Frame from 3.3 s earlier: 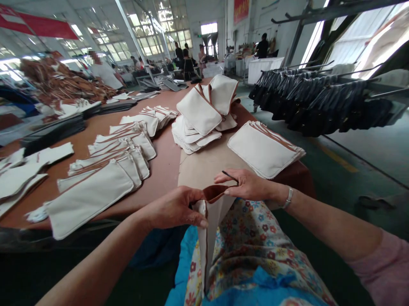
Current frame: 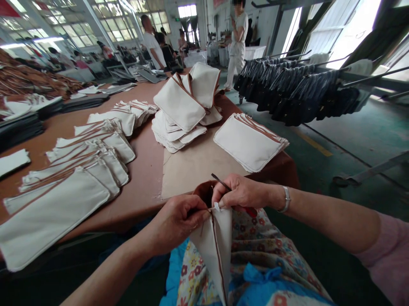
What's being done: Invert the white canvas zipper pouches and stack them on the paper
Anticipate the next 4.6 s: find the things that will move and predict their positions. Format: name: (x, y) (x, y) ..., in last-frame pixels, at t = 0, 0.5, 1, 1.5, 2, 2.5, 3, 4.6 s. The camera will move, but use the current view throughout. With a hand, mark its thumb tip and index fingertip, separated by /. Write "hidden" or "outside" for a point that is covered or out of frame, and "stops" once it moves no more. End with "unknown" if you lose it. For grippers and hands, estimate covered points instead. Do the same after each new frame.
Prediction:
white canvas zipper pouch with brown trim: (214, 245) (217, 249) (211, 250) (209, 253) (209, 247) (212, 248) (217, 245) (176, 87)
red-handled thread snips: (233, 194) (226, 194) (233, 202) (237, 200) (227, 197) (212, 195) (220, 196) hidden
left hand: (210, 212)/(208, 221) (214, 216)/(211, 225) (209, 211)/(205, 220) (209, 216)/(206, 225) (202, 217)/(203, 223) (204, 219)/(206, 222) (208, 212)/(205, 224) (229, 176)/(233, 167)
right hand: (221, 207)/(217, 209) (218, 219)/(221, 214) (220, 213)/(216, 209) (222, 212)/(216, 216) (208, 205)/(216, 209) (215, 212)/(214, 213) (214, 211)/(215, 212) (270, 143)/(273, 139)

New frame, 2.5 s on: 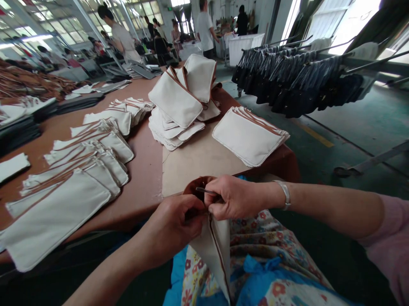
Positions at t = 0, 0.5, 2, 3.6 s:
white canvas zipper pouch with brown trim: (213, 245) (218, 240) (169, 82) (169, 82)
white canvas zipper pouch with brown trim: (247, 139) (247, 139) (239, 139) (195, 217)
red-handled thread snips: (211, 193) (219, 194) hidden (195, 187)
left hand: (203, 217)/(205, 220) (207, 211)/(204, 223) (228, 172)/(232, 163) (181, 186)/(180, 188)
right hand: (214, 210)/(213, 212) (213, 209)/(214, 210) (270, 136)/(273, 133) (175, 213)/(156, 194)

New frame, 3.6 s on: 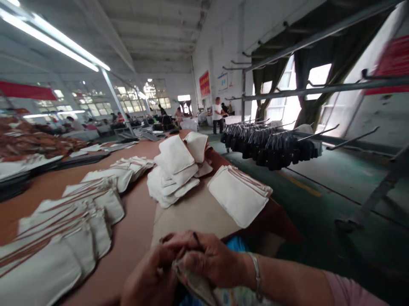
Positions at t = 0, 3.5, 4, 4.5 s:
white canvas zipper pouch with brown trim: (197, 285) hidden outside outside
red-handled thread snips: (199, 244) hidden (243, 247) (228, 247)

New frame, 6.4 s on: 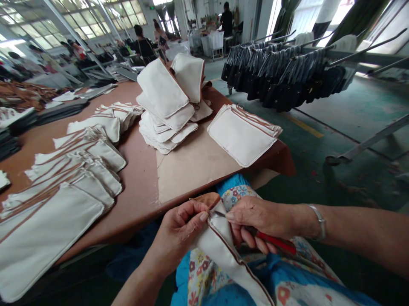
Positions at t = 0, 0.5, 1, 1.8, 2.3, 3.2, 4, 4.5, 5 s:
white canvas zipper pouch with brown trim: (224, 250) (226, 252) (231, 255) (229, 260) (230, 257) (216, 252) (220, 260) (214, 242) (191, 282)
red-handled thread snips: (254, 231) (255, 232) (255, 232) (254, 233) (255, 232) (221, 190) (224, 192) (229, 174) (210, 202)
left hand: (211, 214)/(207, 215) (213, 216)/(210, 217) (215, 219)/(212, 222) (214, 223)/(212, 236) (214, 220)/(214, 230) (198, 211)/(199, 221) (197, 207)/(200, 224) (187, 244)/(170, 255) (170, 237)/(178, 243)
right hand: (225, 216)/(239, 244) (226, 220)/(242, 245) (226, 223)/(245, 240) (224, 219)/(238, 240) (225, 214)/(239, 241) (205, 204)/(216, 206) (211, 207)/(217, 210) (220, 186)/(216, 183) (197, 231)/(197, 224)

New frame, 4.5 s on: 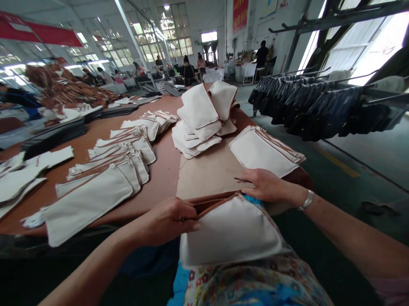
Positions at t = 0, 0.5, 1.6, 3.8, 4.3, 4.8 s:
white canvas zipper pouch with brown trim: (229, 231) (206, 254) (223, 241) (182, 219) (201, 94) (201, 94)
red-handled thread snips: (249, 182) (228, 202) (231, 195) (182, 198) (236, 117) (261, 139)
left hand: (207, 227)/(191, 233) (197, 215)/(198, 227) (222, 211)/(219, 214) unknown
right hand: (240, 190)/(236, 187) (214, 222)/(213, 218) (222, 202)/(226, 206) (179, 212)/(175, 215) (223, 110)/(226, 114) (276, 160)/(282, 155)

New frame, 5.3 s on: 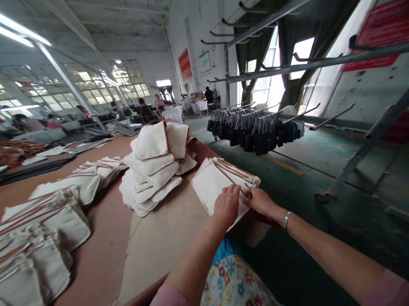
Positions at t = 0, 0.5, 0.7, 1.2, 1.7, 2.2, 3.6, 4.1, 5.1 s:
white canvas zipper pouch with brown trim: (217, 189) (209, 195) (204, 197) outside outside outside outside outside outside
red-handled thread snips: (247, 195) (254, 204) (237, 191) (233, 195) outside outside (179, 294) (182, 292) outside
left hand: (235, 202)/(241, 188) (235, 208)/(237, 209) (224, 215)/(226, 217) (153, 301)/(158, 304) outside outside outside outside outside
right hand: (244, 200)/(245, 197) (240, 197)/(238, 198) (227, 187)/(226, 181) (218, 195)/(217, 187) outside outside outside outside outside

